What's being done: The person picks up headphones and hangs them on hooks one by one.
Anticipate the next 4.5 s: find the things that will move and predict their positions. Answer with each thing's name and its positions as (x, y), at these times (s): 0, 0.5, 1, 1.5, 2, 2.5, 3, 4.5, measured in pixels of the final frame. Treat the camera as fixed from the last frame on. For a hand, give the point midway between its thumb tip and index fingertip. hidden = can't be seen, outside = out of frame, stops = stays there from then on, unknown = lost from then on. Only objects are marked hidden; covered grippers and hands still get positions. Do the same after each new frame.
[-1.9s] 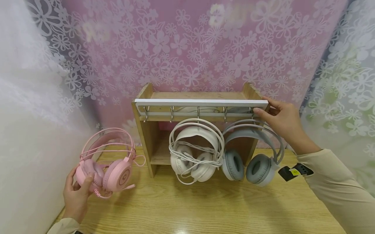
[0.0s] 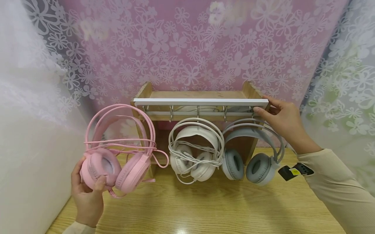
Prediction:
pink headphones: (119, 153) (126, 156) (140, 160) (142, 160) (143, 157) (144, 155) (145, 154) (146, 152)
left hand: (99, 166) (108, 168) (122, 171) (127, 171) (131, 170) (134, 168) (136, 166) (133, 164)

